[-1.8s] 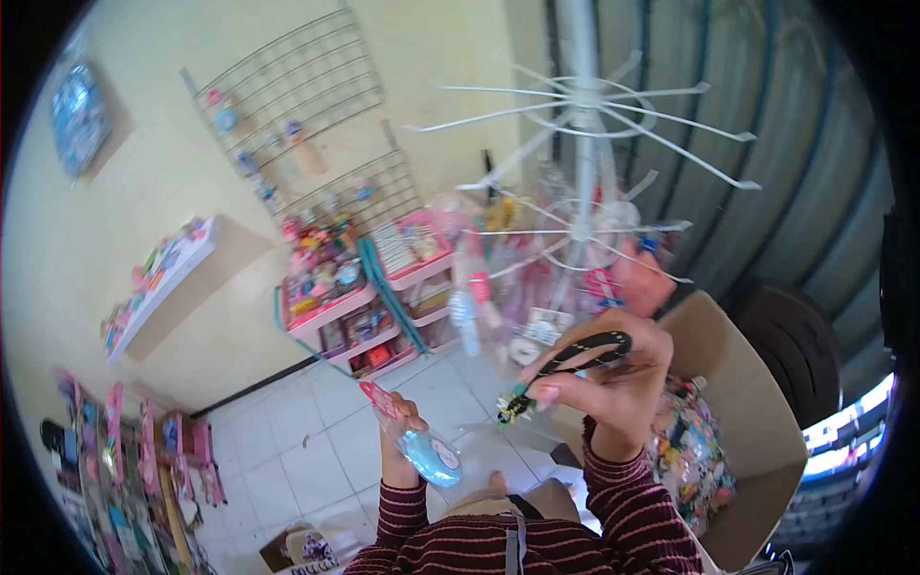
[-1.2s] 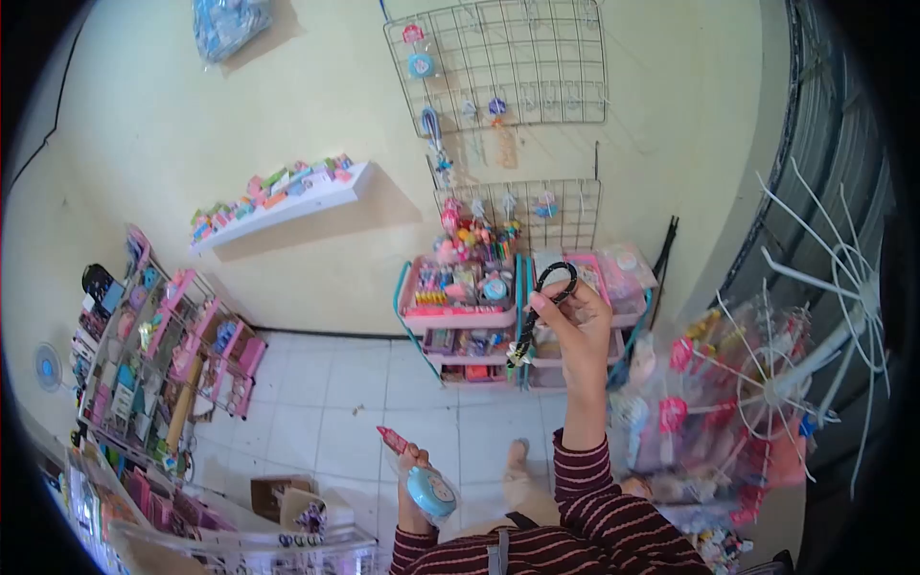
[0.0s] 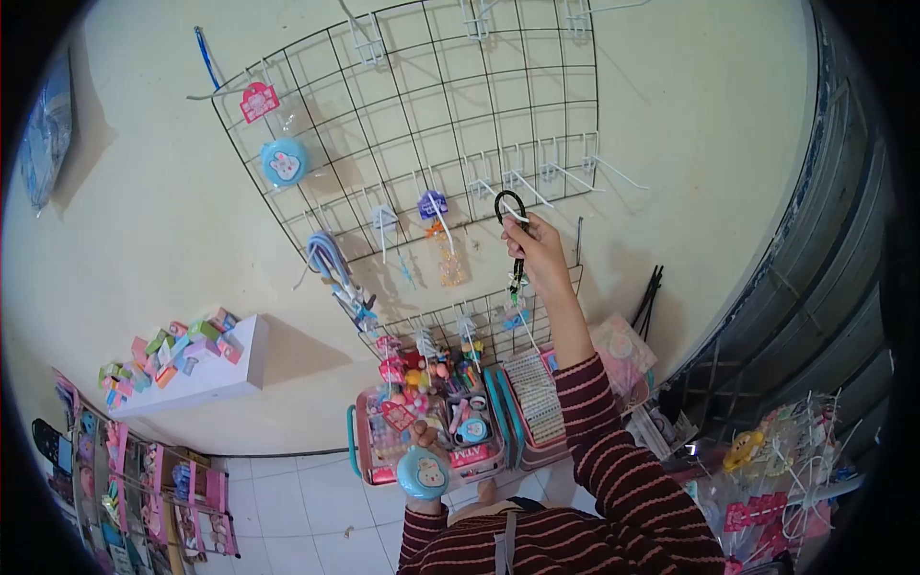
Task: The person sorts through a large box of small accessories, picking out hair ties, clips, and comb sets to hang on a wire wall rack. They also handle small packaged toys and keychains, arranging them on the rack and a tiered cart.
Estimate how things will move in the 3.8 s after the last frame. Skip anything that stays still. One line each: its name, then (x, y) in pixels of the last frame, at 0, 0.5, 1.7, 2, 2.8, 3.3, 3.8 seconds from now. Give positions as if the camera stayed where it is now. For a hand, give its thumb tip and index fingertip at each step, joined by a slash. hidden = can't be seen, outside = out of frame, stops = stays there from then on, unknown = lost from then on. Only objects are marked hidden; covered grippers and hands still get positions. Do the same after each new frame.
black cord strap with bead charm: (515, 237) (422, 209) (422, 209) (422, 209) hidden hidden hidden
packaged round blue bunny comb with pink header: (421, 466) (353, 410) (269, 147) (298, 144) hidden hidden hidden
left hand: (400, 433)/(417, 433) (394, 408)/(406, 404) (200, 209)/(176, 180) (237, 222)/(212, 191) (562, 466)/(565, 436) unknown
right hand: (506, 224)/(506, 224) (504, 249)/(525, 234) (189, 110)/(200, 120) (227, 108)/(238, 119) (620, 545)/(623, 533) unknown

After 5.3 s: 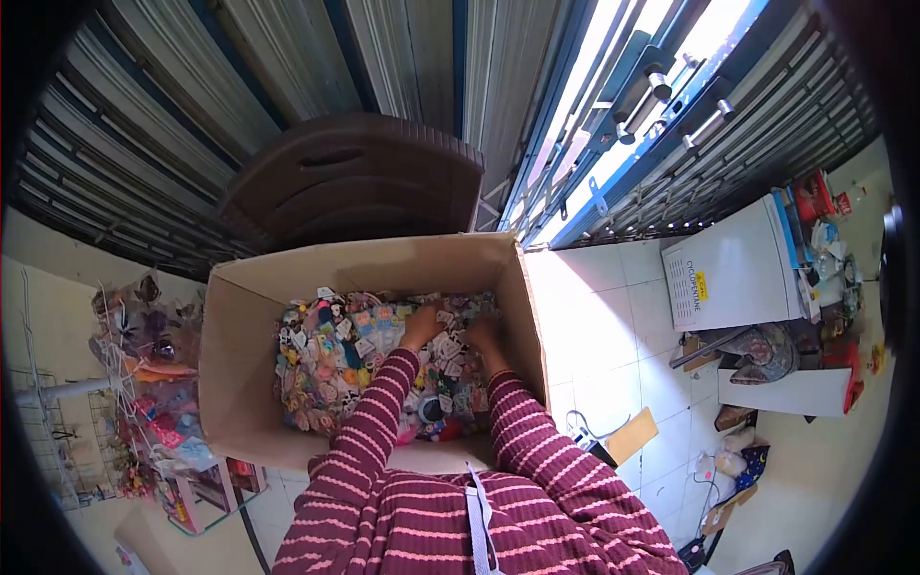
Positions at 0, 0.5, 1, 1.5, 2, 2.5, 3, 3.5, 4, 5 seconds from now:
packaged blue comb with cow-print header: hidden hidden (454, 298) (473, 349) (341, 424) (217, 524) (197, 534) (143, 511) hidden hidden
pink charm keychain with white tag: hidden hidden hidden (391, 339) (215, 519) (241, 559) (212, 570) (159, 541) (150, 526) (131, 517)
left hand: (445, 324)/(443, 305) (440, 325)/(432, 316) (447, 329)/(434, 318) (390, 330)/(385, 325) (200, 529)/(210, 519) (223, 552)/(224, 543) (202, 558)/(209, 558) (152, 532)/(155, 531) (145, 530)/(144, 520) (126, 518)/(125, 508)
right hand: (463, 335)/(473, 327) (465, 349)/(472, 333) (480, 273)/(479, 271) (471, 347)/(481, 343) (291, 430)/(293, 440) (153, 513)/(162, 534) (153, 530)/(167, 551) (120, 518)/(120, 517) unknown

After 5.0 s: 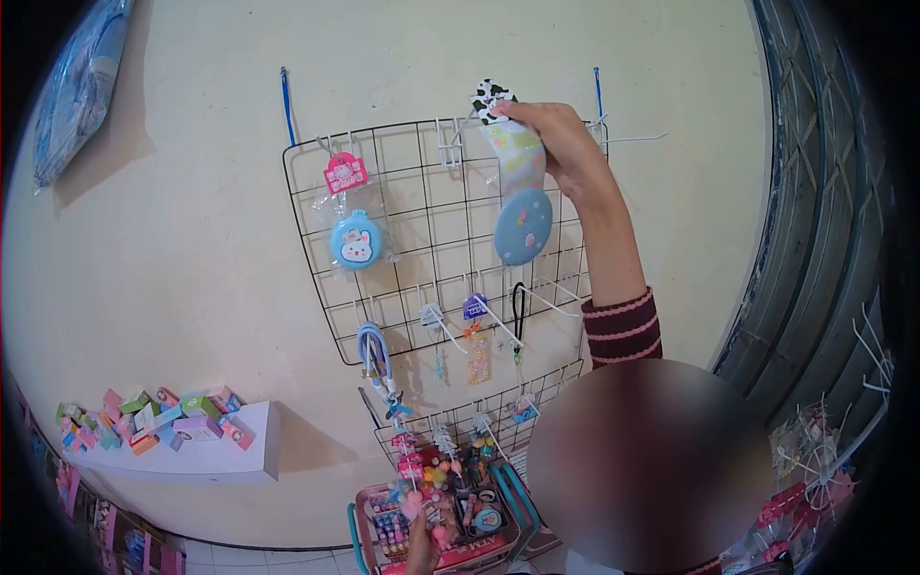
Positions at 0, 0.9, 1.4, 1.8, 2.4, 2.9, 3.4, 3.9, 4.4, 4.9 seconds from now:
packaged blue comb with cow-print header: (519, 175) (514, 200) (458, 262) stops
pink charm keychain with white tag: (434, 525) (428, 533) (425, 513) (449, 504) (472, 499) (464, 499) hidden hidden hidden hidden
left hand: (411, 505)/(440, 503) (408, 513)/(434, 512) (393, 489)/(428, 481) (456, 495)/(445, 480) (471, 508)/(468, 505) (451, 500)/(465, 502) (459, 518)/(471, 518) outside unknown
right hand: (499, 106)/(493, 123) (495, 126)/(490, 144) (481, 334)/(486, 318) (460, 513)/(448, 487) (476, 496)/(472, 494) (465, 481)/(465, 485) (476, 485)/(486, 471) outside unknown

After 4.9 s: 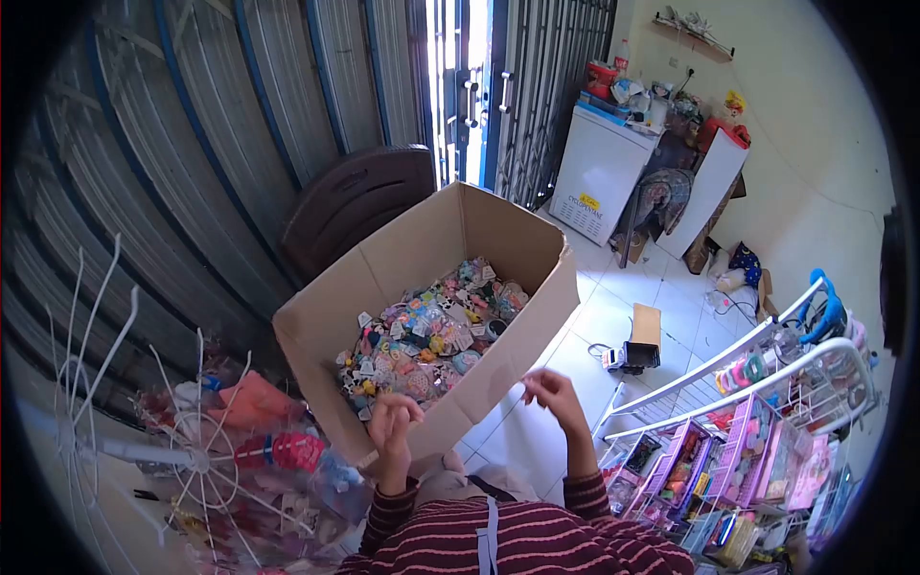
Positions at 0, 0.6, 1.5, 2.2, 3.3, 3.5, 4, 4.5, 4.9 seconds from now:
packaged pink comb with cow-print header: hidden hidden (456, 297) (435, 363) outside outside outside hidden hidden
green charm keychain with white tag: hidden hidden hidden (417, 254) outside outside outside hidden hidden
left hand: (403, 408)/(409, 404) (439, 230)/(433, 234) (451, 283)/(443, 292) (341, 390)/(370, 380) outside outside unknown
right hand: (528, 382)/(523, 384) (449, 206)/(446, 207) (480, 307)/(477, 298) (422, 252)/(412, 247) outside outside outside unknown

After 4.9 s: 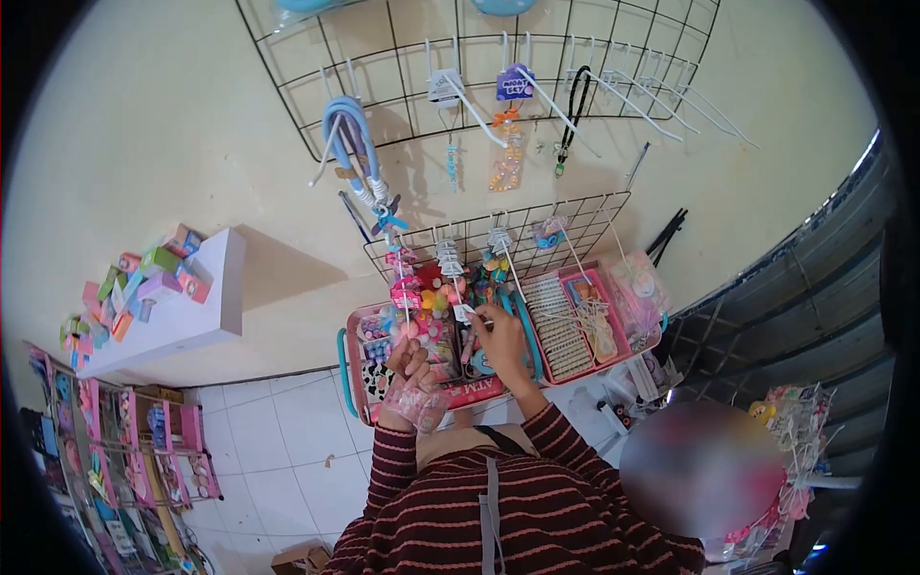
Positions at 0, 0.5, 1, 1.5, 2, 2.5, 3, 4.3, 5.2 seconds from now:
packaged pink comb with cow-print header: (407, 398) (411, 388) (437, 363) (709, 11) hidden hidden outside hidden hidden
left hand: (402, 341)/(415, 346) (417, 330)/(426, 335) (459, 294)/(472, 312) (526, 211)/(515, 153) (542, 160)/(533, 123) (544, 167)/(532, 132) (544, 174)/(530, 128) outside unknown
right hand: (473, 317)/(482, 314) (466, 295)/(467, 285) (460, 373)/(462, 367) (715, 13)/(697, 25) unknown

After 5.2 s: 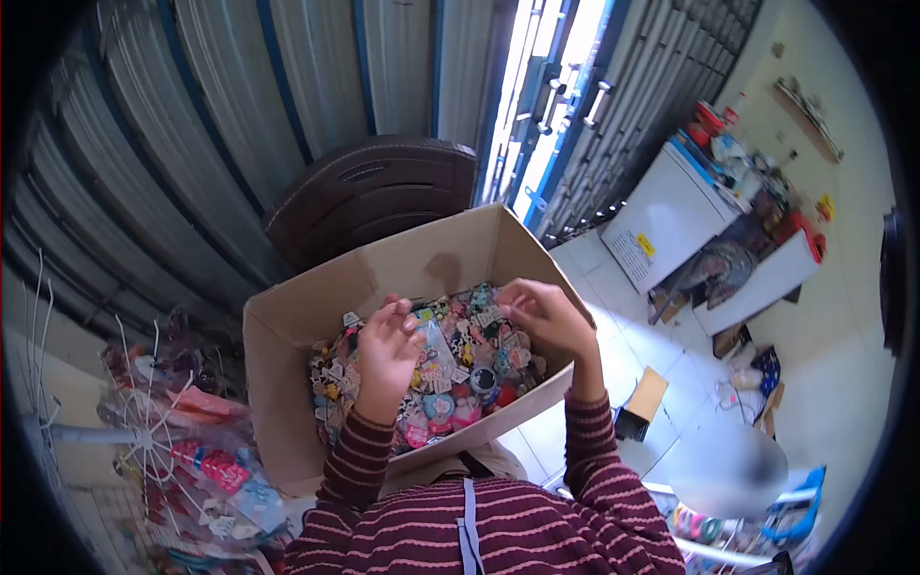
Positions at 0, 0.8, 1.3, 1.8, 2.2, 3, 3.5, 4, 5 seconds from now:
yellow charm keychain with white tag: hidden hidden (430, 313) (286, 558) outside outside outside outside outside
peach-pink figure keychain with white tag: hidden (464, 333) (438, 287) (403, 405) outside outside outside outside hidden
left hand: (385, 308)/(392, 300) (475, 376)/(475, 361) (432, 321)/(423, 320) (279, 571)/(273, 556) outside outside outside outside outside
right hand: (509, 304)/(506, 294) (474, 341)/(471, 333) (442, 276)/(430, 279) (444, 399)/(415, 409) outside outside outside outside outside

